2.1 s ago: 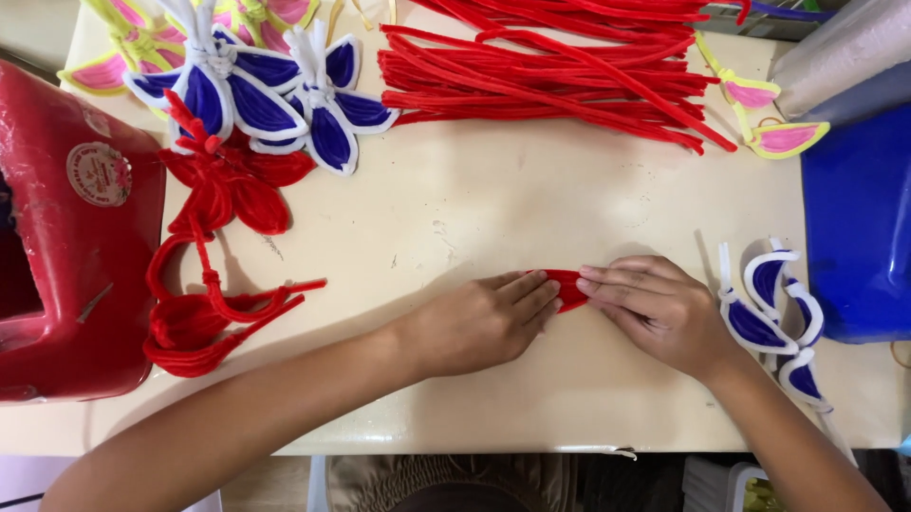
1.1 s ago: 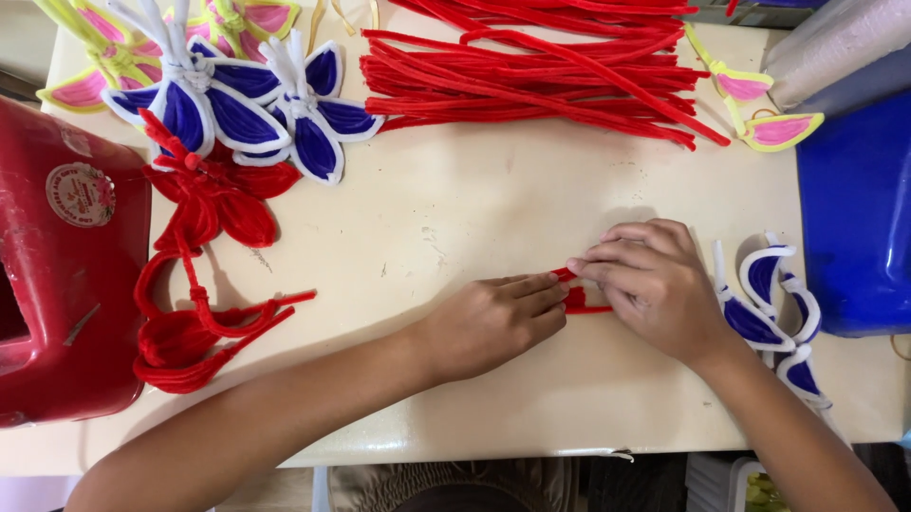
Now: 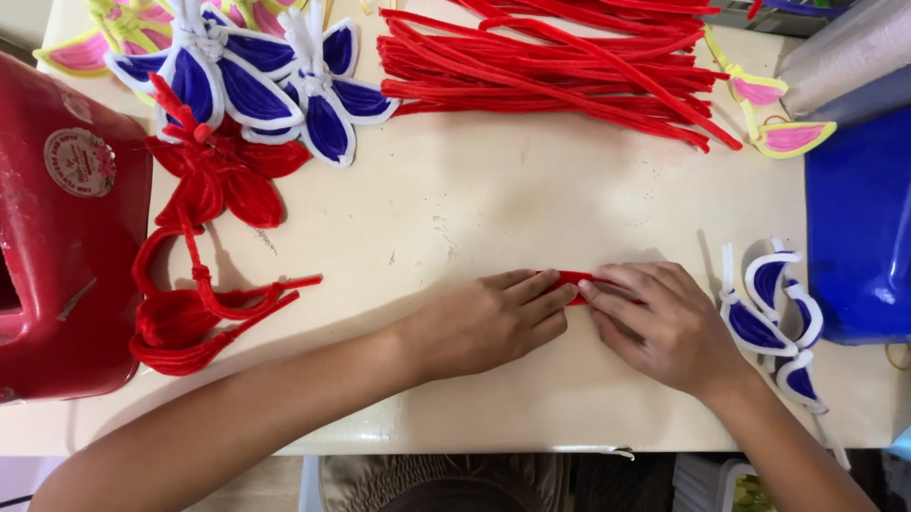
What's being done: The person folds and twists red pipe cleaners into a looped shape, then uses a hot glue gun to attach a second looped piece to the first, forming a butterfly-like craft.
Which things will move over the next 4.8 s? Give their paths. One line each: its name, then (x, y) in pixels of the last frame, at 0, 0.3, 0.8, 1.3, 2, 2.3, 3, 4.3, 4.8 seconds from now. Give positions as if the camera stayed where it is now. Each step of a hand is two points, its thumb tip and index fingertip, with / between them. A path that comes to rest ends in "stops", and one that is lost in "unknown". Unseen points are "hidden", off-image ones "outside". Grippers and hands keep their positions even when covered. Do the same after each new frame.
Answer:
red pipe cleaner petal: (572, 286) (572, 285) (574, 285) (572, 287) (564, 286) (557, 290) (547, 291) (493, 260) (463, 247)
left hand: (539, 321)/(561, 314) (541, 323)/(562, 316) (540, 326)/(570, 315) (548, 318)/(571, 310) (540, 323)/(570, 314) (505, 322)/(539, 314) (449, 331)/(491, 314) (502, 259)/(509, 282) (496, 242)/(498, 242)
right hand: (590, 307)/(584, 293) (587, 303)/(582, 280) (598, 271)/(585, 269) (586, 317)/(589, 288) (588, 295)/(591, 290) (589, 292)/(589, 287) (592, 298)/(590, 295) (571, 260)/(554, 260) (506, 245)/(514, 241)

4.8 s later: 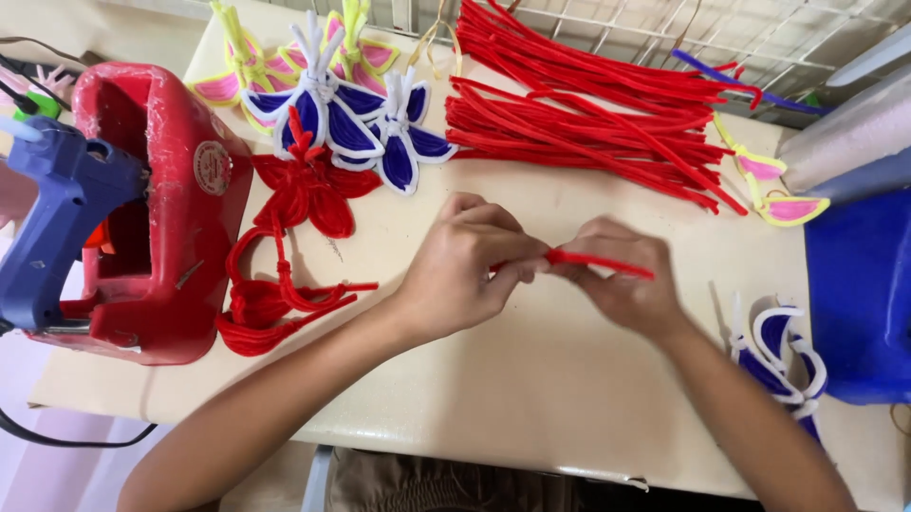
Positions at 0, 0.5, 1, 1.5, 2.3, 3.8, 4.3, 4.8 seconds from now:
red pipe cleaner petal: (510, 265) (543, 290) (480, 237) (512, 307) (522, 273) (503, 293) (538, 286) (541, 220)
left hand: (540, 261)/(541, 261) (549, 277)/(543, 294) (510, 237)/(522, 248) (537, 317)/(546, 329) (543, 254)/(543, 256) (557, 298)/(538, 308) (546, 281)/(531, 277) (553, 260)/(561, 274)
right hand: (545, 268)/(552, 265) (560, 274)/(562, 276) (572, 274)/(576, 272) (569, 316)/(560, 322) (553, 262)/(548, 273) (557, 306)/(549, 325) (548, 285)/(551, 280) (579, 266)/(576, 278)

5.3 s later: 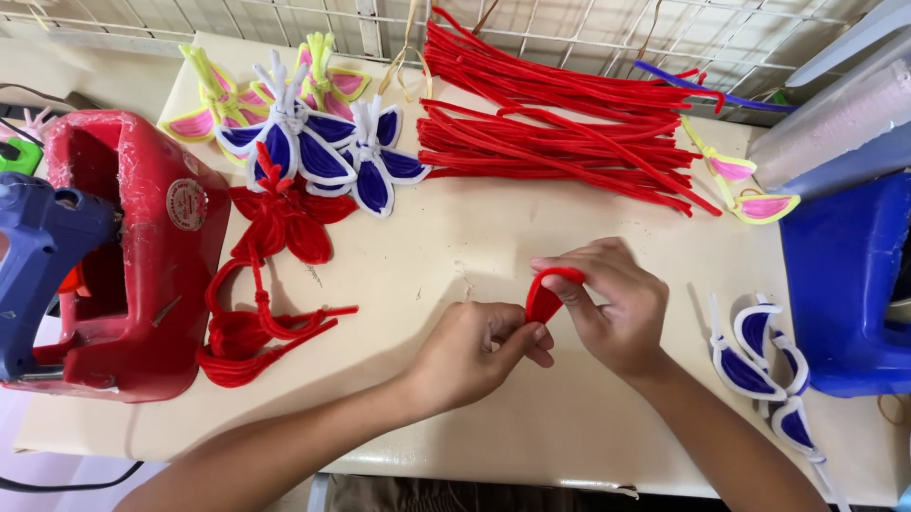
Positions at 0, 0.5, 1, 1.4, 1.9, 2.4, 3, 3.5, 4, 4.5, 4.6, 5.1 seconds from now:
red pipe cleaner petal: (547, 292) (547, 294) (515, 275) (497, 265) (502, 300) (513, 303) (522, 300) (539, 284) (534, 307) (513, 298) (508, 303) (502, 310)
left hand: (540, 330)/(536, 359) (533, 320)/(530, 342) (521, 292)/(536, 284) (528, 285)/(540, 264) (535, 306)/(554, 273) (512, 284)/(532, 266) (517, 332)/(540, 274) (511, 286)/(524, 277) (488, 292)/(510, 284) (509, 284)/(524, 259) (504, 280)/(528, 257) (535, 316)/(550, 296)
right hand: (545, 276)/(541, 268) (521, 304)/(517, 267) (554, 269)/(525, 279) (521, 286)/(509, 316) (524, 320)/(539, 352) (524, 328)/(536, 372) (536, 315)/(569, 369) (549, 299)/(576, 358) (543, 336)/(583, 381) (516, 323)/(529, 378) (510, 328)/(521, 385) (523, 330)/(523, 362)

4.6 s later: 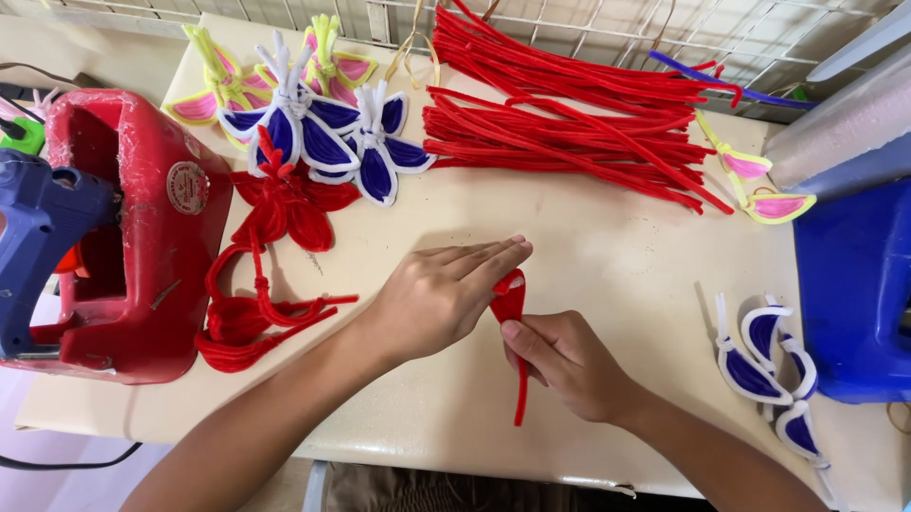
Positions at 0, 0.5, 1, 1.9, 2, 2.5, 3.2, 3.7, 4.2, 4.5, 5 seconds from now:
red pipe cleaner petal: (508, 296) (502, 302) (561, 276) (545, 303) (542, 310) (536, 324) (522, 325) (532, 244) (532, 249) (521, 282) (506, 278)
left hand: (505, 271)/(530, 248) (535, 309)/(552, 290) (528, 339)/(523, 298) (549, 345)/(560, 353) (547, 349)/(561, 357) (548, 343)/(557, 357) (542, 334)/(544, 355) (470, 222)/(519, 277) (531, 313)/(538, 263) (540, 318)/(541, 303) (505, 284)/(506, 258)
right hand: (510, 321)/(519, 378) (523, 323)/(523, 355) (566, 263)/(532, 267) (535, 282)/(523, 269) (529, 288)/(516, 274) (522, 298)/(515, 279) (520, 308)/(509, 286) (539, 273)/(522, 297) (521, 291)/(534, 299) (513, 303)/(526, 302) (529, 278)/(524, 268)

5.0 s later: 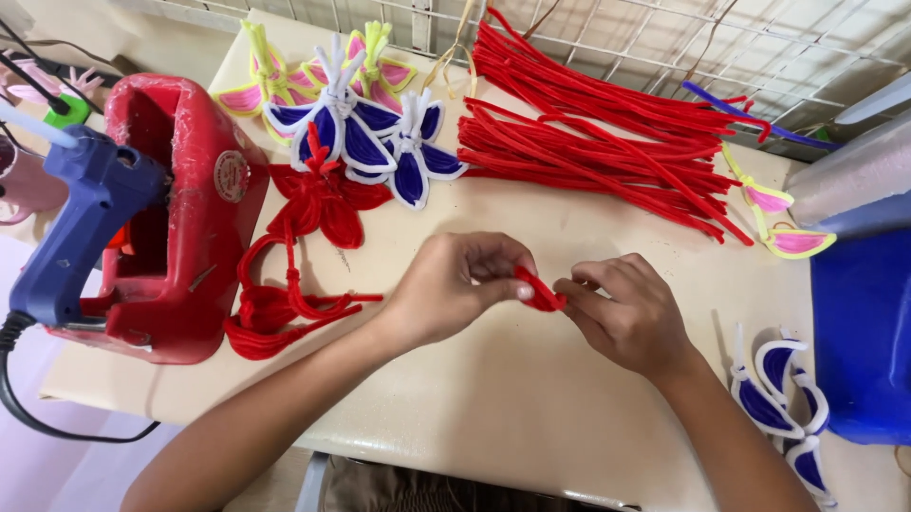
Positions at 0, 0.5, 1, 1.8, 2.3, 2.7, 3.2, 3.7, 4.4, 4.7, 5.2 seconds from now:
red pipe cleaner petal: (538, 292) (354, 275) (317, 301) (280, 308) stops
red pipe cleaner petal: (256, 346) (256, 346) (256, 346) (256, 346) (256, 346) (256, 346) (256, 346) (256, 346) (242, 350) (186, 370) (518, 274)
blue hot glue gun: (91, 206) (91, 206) (91, 206) outside (471, 375) (474, 379) (389, 408) (299, 449) (811, 418) (836, 323) (708, 272)
left hand: (538, 298)/(540, 273) (317, 281)/(341, 284) (337, 326)/(336, 286) (1, 293)/outside (424, 430)/(388, 399) (338, 476)/(317, 456) (186, 490)/(153, 493) (76, 488)/(10, 495) (251, 375)/(237, 344) (213, 409)/(232, 374) (543, 315)/(538, 293)
right hand: (559, 294)/(553, 284) (559, 298)/(548, 267) (565, 305)/(553, 275) (557, 315)/(547, 294) (443, 453)/(415, 414) (444, 414)/(404, 362) (356, 464)/(329, 388) (255, 507)/(245, 419) (775, 468)/(756, 464) (854, 369)/(788, 335) (719, 297)/(650, 307)

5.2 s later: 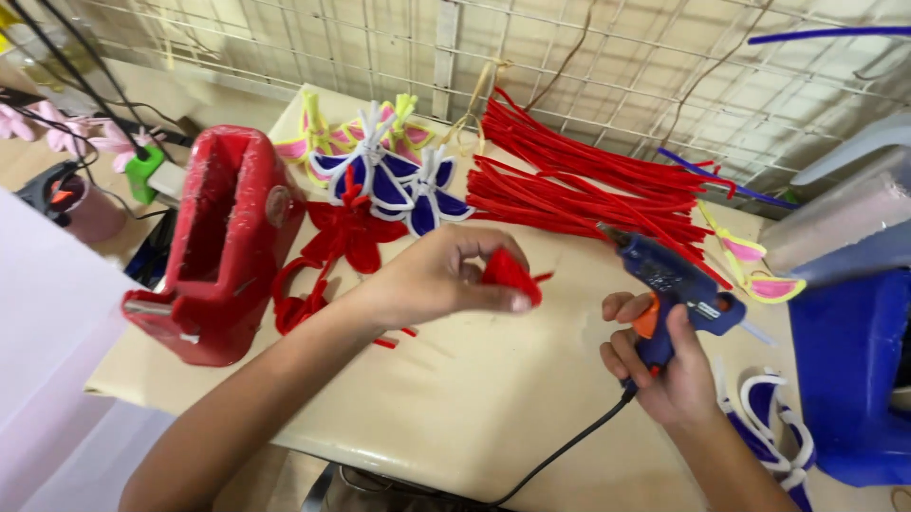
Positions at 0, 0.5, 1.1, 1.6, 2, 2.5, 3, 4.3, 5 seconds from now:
red pipe cleaner petal: (510, 279) (505, 261) (512, 267) (513, 270) (510, 266) (510, 266) (504, 257) (438, 206) outside
blue hot glue gun: (673, 292) (632, 316) (637, 325) (635, 327) (625, 321) (636, 326) (636, 326) (586, 352) (210, 221)
left hand: (528, 307)/(525, 292) (492, 259)/(496, 235) (495, 265)/(499, 243) (497, 267)/(502, 246) (495, 264)/(498, 244) (495, 264)/(498, 243) (487, 257)/(491, 232) (426, 224)/(412, 182) outside
right hand: (679, 307)/(624, 318) (648, 330)/(596, 346) (653, 337)/(615, 368) (646, 338)/(612, 375) (646, 339)/(592, 359) (654, 342)/(611, 352) (652, 342)/(609, 359) (599, 371)/(558, 368) (196, 232)/(229, 221)

